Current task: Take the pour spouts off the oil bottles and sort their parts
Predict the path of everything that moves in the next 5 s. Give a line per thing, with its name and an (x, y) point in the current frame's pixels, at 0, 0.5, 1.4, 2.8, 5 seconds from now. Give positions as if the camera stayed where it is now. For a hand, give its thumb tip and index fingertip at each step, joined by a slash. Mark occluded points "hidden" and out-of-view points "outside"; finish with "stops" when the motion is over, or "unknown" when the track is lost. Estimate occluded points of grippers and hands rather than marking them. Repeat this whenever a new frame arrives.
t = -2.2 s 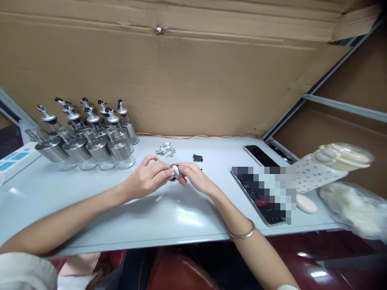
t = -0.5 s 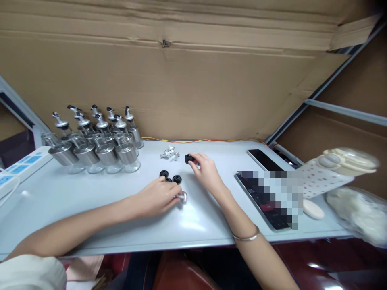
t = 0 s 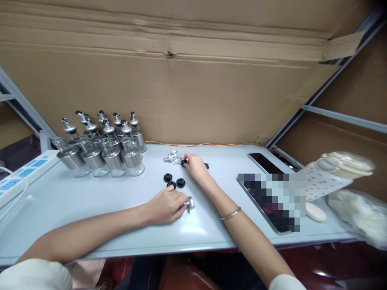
silver spout body: (189, 203) (165, 159) (165, 162) (165, 162) hidden
black round stopper: (184, 163) (189, 180) stops
silver spout body: (134, 121) (134, 121) hidden (131, 101) (121, 151)
black round stopper: (135, 126) (135, 126) hidden hidden (123, 158)
silver pour spout with black lever: (126, 128) (126, 128) (125, 127) (49, 156) (49, 156)
left hand: (184, 206)/(186, 206) (161, 163)/(163, 163) (142, 128)/(142, 128) (132, 97)/(129, 98) (115, 138)/(120, 140)
right hand: (186, 164)/(183, 162) (192, 181)/(189, 177) (199, 166)/(196, 161) (197, 159)/(194, 160) (196, 158)/(192, 158)

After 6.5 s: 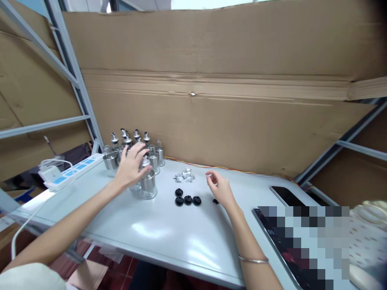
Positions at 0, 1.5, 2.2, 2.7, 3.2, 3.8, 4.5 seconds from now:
silver spout body: (146, 162) (146, 162) (146, 151) (147, 150) (147, 149) (159, 166) (181, 200)
black round stopper: (146, 167) hidden hidden hidden (147, 154) (160, 175) (177, 204)
black spout lever: hidden hidden hidden hidden hidden (160, 160) (187, 196)
left hand: (152, 164)/(149, 149) (148, 152)/(141, 138) (150, 151)/(149, 149) (150, 150)/(149, 150) (152, 148)/(149, 147) (164, 168)/(163, 163) (184, 201)/(180, 203)
right hand: (208, 177)/(205, 176) (207, 177)/(205, 177) (206, 178)/(203, 178) (205, 177)/(202, 175) (203, 176)/(201, 175) (203, 175)/(201, 177) (181, 197)/(197, 200)

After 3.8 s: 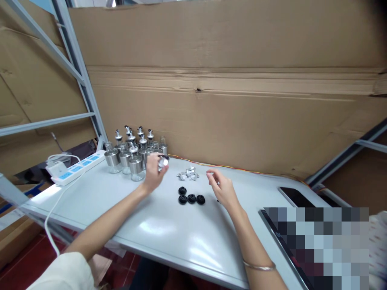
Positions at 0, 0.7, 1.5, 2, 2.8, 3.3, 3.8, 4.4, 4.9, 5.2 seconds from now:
silver spout body: (162, 164) (184, 198) (185, 209) (183, 212) (188, 218) (190, 215) (188, 213) (186, 212) (186, 212) (188, 216)
black round stopper: (163, 172) (180, 203) hidden hidden hidden hidden hidden hidden hidden (180, 216)
black spout lever: (164, 157) (191, 193) (193, 198) (189, 200) (193, 208) (192, 205) (189, 200) stops
left hand: (168, 165)/(166, 160) (187, 200)/(183, 201) (197, 218)/(187, 217) (187, 223)/(188, 223) (194, 229)/(191, 233) (196, 222)/(184, 224) (194, 223)/(187, 223) (194, 222)/(186, 221) (193, 220)/(187, 221) (191, 208)/(186, 222)
right hand: (208, 174)/(205, 175) (184, 195)/(200, 200) (187, 200)/(196, 202) (185, 202)/(196, 206) (178, 192)/(188, 213) (179, 191)/(189, 210) (182, 188)/(189, 209) (186, 185)/(187, 208) (190, 186)/(188, 210) (181, 190)/(191, 212)

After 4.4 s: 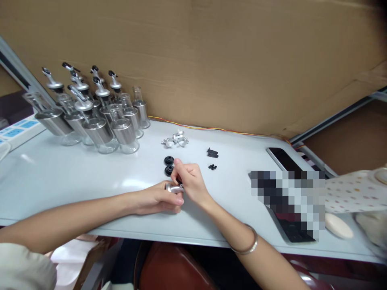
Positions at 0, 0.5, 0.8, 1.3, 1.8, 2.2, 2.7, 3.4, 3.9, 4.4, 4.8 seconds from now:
silver spout body: (174, 188) (174, 190) (175, 195) (173, 196) (174, 195) (178, 196) (176, 187) (178, 179) (181, 181) (183, 178) (185, 180)
black round stopper: hidden hidden (165, 198) (165, 199) (168, 203) (174, 201) (173, 193) (177, 186) (178, 188) (179, 183) (182, 188)
black spout lever: (179, 180) (181, 182) (180, 180) (180, 176) (179, 172) (194, 156) (218, 159) (217, 157) (214, 155) stops
small black spout cap: hidden hidden hidden hidden (184, 190) (189, 187) (186, 178) hidden hidden (189, 171) (188, 170)
left hand: (184, 204)/(174, 201) (184, 206)/(175, 203) (181, 190)/(173, 205) (176, 201)/(172, 202) (174, 202)/(173, 200) (184, 187)/(183, 198) (181, 180)/(180, 188) (181, 179)/(185, 177) (178, 181)/(177, 181) (183, 175)/(184, 180) (183, 182)/(188, 184)
right hand: (172, 158)/(175, 186) (178, 159)/(176, 190) (165, 167)/(180, 190) (164, 168)/(178, 192) (189, 146)/(192, 171) (195, 140)/(198, 152) (221, 160)/(219, 160) (220, 160)/(216, 155) (212, 149)/(211, 149) (190, 176)/(188, 173) (188, 171)/(194, 177)

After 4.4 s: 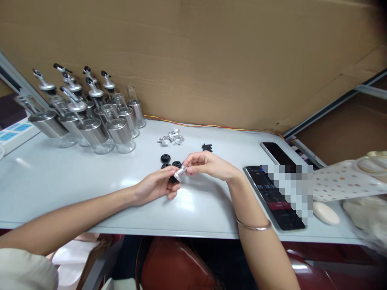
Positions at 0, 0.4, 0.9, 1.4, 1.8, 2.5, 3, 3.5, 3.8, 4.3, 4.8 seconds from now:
black round stopper: (175, 179) (178, 184) (181, 188) (181, 190) (181, 188) (180, 187) (180, 188) (180, 188) (181, 188) (180, 187) hidden
small black spout cap: (184, 168) (183, 166) (186, 170) (195, 162) (208, 145) (215, 158) (207, 162) (204, 163) (206, 165) (206, 166) hidden
left hand: (178, 171)/(180, 177) (178, 178)/(184, 180) (181, 183)/(186, 181) (183, 189)/(185, 182) (181, 186)/(182, 180) (181, 185)/(182, 180) (181, 185)/(182, 180) (181, 185)/(183, 180) (180, 185)/(182, 180) (181, 185)/(182, 180) (185, 185)/(186, 182)
right hand: (186, 172)/(184, 170) (183, 167)/(189, 173) (183, 165)/(189, 180) (189, 153)/(208, 165) (209, 147)/(208, 146) (220, 159)/(212, 160) (214, 163)/(205, 164) (210, 159)/(200, 164) (214, 161)/(204, 165) (215, 162)/(205, 164) (187, 173)/(187, 170)

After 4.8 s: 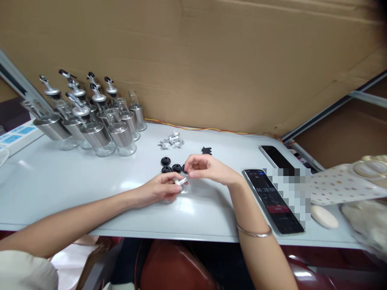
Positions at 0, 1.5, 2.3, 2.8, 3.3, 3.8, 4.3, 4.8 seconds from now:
black round stopper: (186, 168) (186, 168) (186, 168) (186, 168) (186, 168) (186, 168) (186, 168) (184, 177)
silver spout body: (181, 182) (178, 167) (167, 162) (172, 162) (164, 157) (166, 153) (166, 152) (168, 155)
black round stopper: hidden (184, 167) (174, 163) (178, 164) (190, 156) (186, 156) (182, 159) (177, 166)
black round stopper: (177, 168) (177, 168) (177, 168) (177, 168) (177, 168) (177, 168) (177, 168) (173, 176)
left hand: (184, 188)/(186, 185) (176, 173)/(172, 173) (165, 149)/(155, 169) (165, 157)/(161, 172) (159, 157)/(161, 154) (163, 153)/(167, 158) (163, 150)/(165, 157) (166, 151)/(168, 159)
right hand: (187, 176)/(187, 172) (178, 162)/(191, 171) (171, 168)/(172, 169) (177, 160)/(184, 170) (191, 143)/(195, 164) (190, 159)/(183, 154) (186, 158)/(179, 156) (181, 164)/(172, 163)

